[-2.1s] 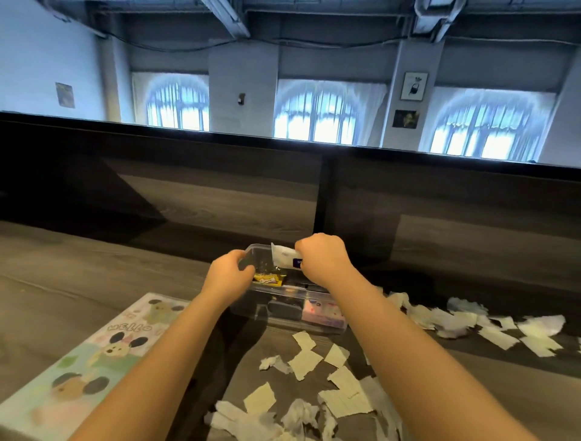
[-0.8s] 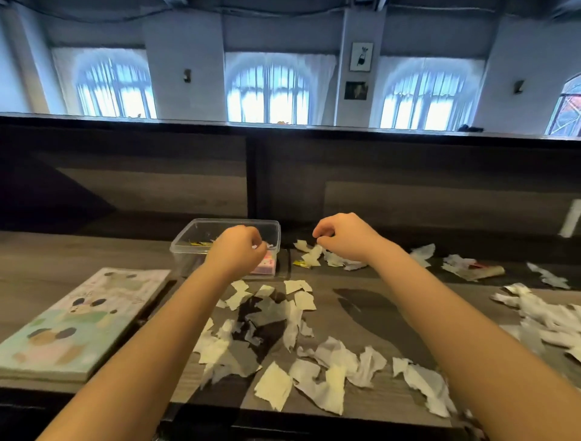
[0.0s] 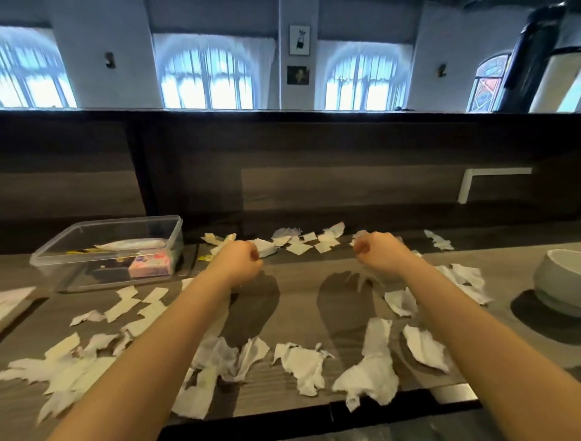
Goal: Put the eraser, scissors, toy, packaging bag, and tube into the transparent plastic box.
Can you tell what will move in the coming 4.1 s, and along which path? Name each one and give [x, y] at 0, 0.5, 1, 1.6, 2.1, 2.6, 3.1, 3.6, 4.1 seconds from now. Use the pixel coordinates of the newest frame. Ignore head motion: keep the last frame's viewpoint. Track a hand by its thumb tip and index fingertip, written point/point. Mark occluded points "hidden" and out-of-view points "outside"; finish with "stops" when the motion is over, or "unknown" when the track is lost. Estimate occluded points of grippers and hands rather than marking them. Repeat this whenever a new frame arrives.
beige tube: [376, 245] [376, 246] [380, 232] [372, 217] [358, 218] [361, 221] [358, 218] [280, 256] [122, 288]
red packet with barcode: [384, 238] [384, 238] [384, 238] [384, 238] [378, 240] [384, 235] [379, 219] [329, 250] [209, 274]
left hand: [260, 259]/[258, 260] [332, 259]/[325, 258] [336, 263]/[326, 262] [373, 234]/[366, 225] [355, 233]/[350, 224] [355, 235]/[353, 229] [352, 231]/[349, 228] [283, 268]/[279, 264] [133, 306]/[137, 300]
right hand: [358, 254]/[351, 250] [391, 244]/[378, 236] [383, 232]/[380, 230] [393, 203]/[384, 203] [387, 244]/[384, 237] [403, 242]/[397, 229] [395, 229]/[392, 231] [343, 272]/[335, 267] [218, 293]/[214, 283]

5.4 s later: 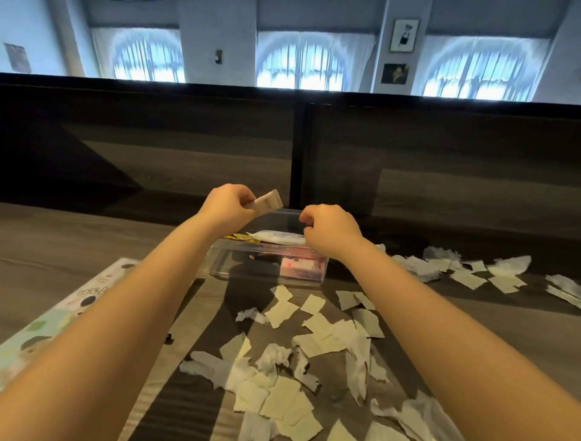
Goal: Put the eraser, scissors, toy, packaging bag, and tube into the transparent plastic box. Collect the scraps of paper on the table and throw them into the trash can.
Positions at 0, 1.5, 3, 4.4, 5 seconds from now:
beige tube: [264, 204] [241, 259] stops
bunch of yellow and white paper scraps: [263, 386] [263, 386] [267, 416] [346, 393] [376, 398]
bunch of white tissue scraps: [422, 420] [422, 420] [403, 424] [526, 425] [526, 425]
left hand: [256, 210]/[257, 199] [277, 226]/[273, 205] outside/[293, 381] [294, 313]/[270, 302] [385, 329]/[378, 317]
right hand: [305, 229]/[299, 216] [324, 233]/[320, 220] outside/[404, 377] [364, 393]/[361, 341] [413, 367]/[402, 364]

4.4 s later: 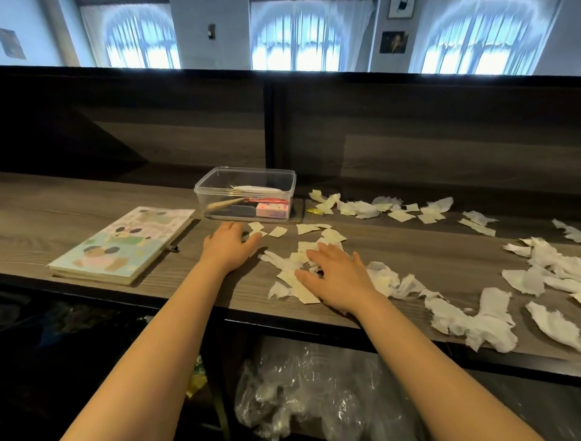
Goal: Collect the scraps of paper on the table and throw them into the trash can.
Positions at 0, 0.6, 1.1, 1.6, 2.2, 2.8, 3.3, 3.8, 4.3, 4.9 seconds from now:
bunch of yellow and white paper scraps: [289, 273] [308, 285] [270, 274] stops
cluster of torn paper scraps: [372, 208] [372, 208] [372, 208] [372, 208] [362, 202] [350, 205] [372, 209] [361, 212] [361, 235] [358, 234]
left hand: [260, 232]/[246, 231] [321, 241]/[323, 238] [346, 214]/[342, 217] [337, 205]/[329, 199] [326, 195]/[326, 201] [285, 176]/[284, 179] [353, 202]/[338, 195] [351, 214]/[343, 204] [348, 233]/[343, 221] [465, 281]/[445, 254]
right hand: [297, 269]/[304, 247] [334, 258]/[332, 262] [388, 228]/[384, 217] [398, 216]/[401, 208] [364, 206]/[363, 194] [343, 210]/[340, 199] [403, 202]/[415, 193] [371, 211]/[371, 203] [376, 233]/[374, 226] [505, 267]/[502, 253]

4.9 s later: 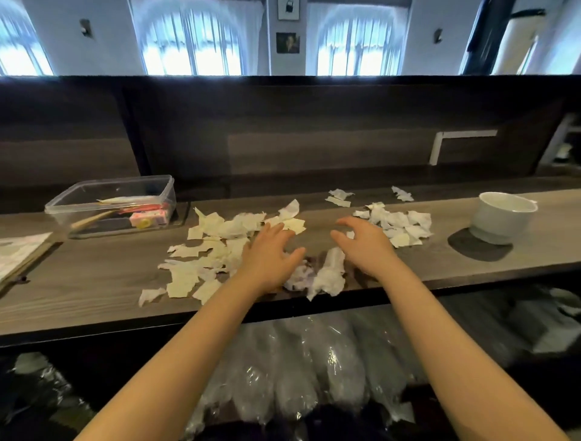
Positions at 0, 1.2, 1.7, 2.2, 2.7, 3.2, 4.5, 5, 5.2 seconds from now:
bunch of yellow and white paper scraps: [191, 275] [191, 275] [191, 275] [191, 275] [191, 275] [191, 275] [191, 275] [210, 267] [212, 260]
bunch of white tissue scraps: [231, 256] [231, 256] [231, 256] [231, 256] [231, 256] [231, 256] [231, 256] [247, 261] [249, 256]
pile of crumpled white paper scraps: [399, 225] [392, 223] [358, 227] [352, 231] stops
left hand: [303, 246]/[294, 228] [345, 244]/[329, 230] [335, 236]/[323, 220] [351, 206]/[341, 197] [347, 194]/[344, 188] [339, 201]/[334, 201] [207, 253]/[206, 249] [224, 282]/[196, 249] [229, 270]/[202, 241]
right hand: [332, 229]/[335, 219] [389, 220]/[401, 215] [347, 224]/[348, 217] [381, 200]/[384, 192] [385, 193]/[394, 184] [364, 200]/[371, 196] [303, 242]/[298, 233] [253, 262]/[258, 242] [243, 270]/[257, 237]

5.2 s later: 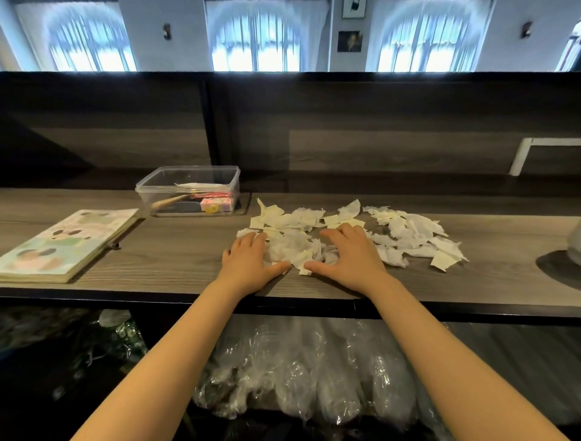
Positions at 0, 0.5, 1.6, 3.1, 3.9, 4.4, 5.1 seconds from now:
bunch of yellow and white paper scraps: [271, 250] [268, 249] [248, 244] [269, 227] [229, 228] [238, 261] [233, 269]
bunch of white tissue scraps: [313, 250] [315, 249] [305, 254] [326, 230] [256, 260] [268, 258] [282, 253]
left hand: [289, 261]/[265, 231] [283, 254]/[258, 251] [245, 239]/[244, 239] [265, 198]/[267, 213] [213, 185]/[217, 202] [232, 227]/[235, 227] [239, 253]/[231, 262]
right hand: [304, 264]/[318, 232] [322, 248]/[327, 253] [290, 257]/[312, 238] [319, 180]/[331, 211] [234, 263]/[238, 249] [260, 261]/[261, 267] [275, 252]/[272, 253]

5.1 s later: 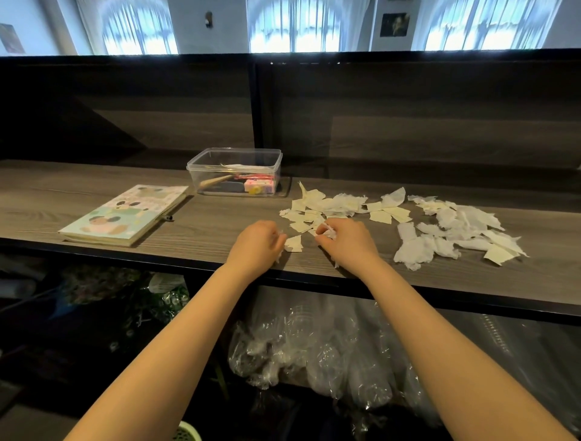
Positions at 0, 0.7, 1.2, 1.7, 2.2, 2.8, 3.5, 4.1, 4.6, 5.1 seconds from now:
bunch of yellow and white paper scraps: [277, 247] [239, 222] [147, 328] [122, 418] outside outside outside outside outside hidden
bunch of white tissue scraps: [327, 234] [292, 205] [201, 297] [177, 392] [180, 432] outside outside outside outside hidden
left hand: [284, 232]/[276, 240] [230, 197]/[227, 220] [122, 307]/[119, 337] [93, 408]/[90, 427] outside outside outside outside/[123, 435] [176, 367]/[167, 338] [296, 265]/[291, 245]
right hand: [319, 233]/[315, 234] [265, 206]/[261, 211] [160, 306]/[162, 317] [134, 385]/[150, 394] [142, 419]/[147, 431] outside/[161, 436] outside/[155, 429] [152, 438]/[156, 411] [195, 370]/[195, 348] [331, 273]/[322, 262]

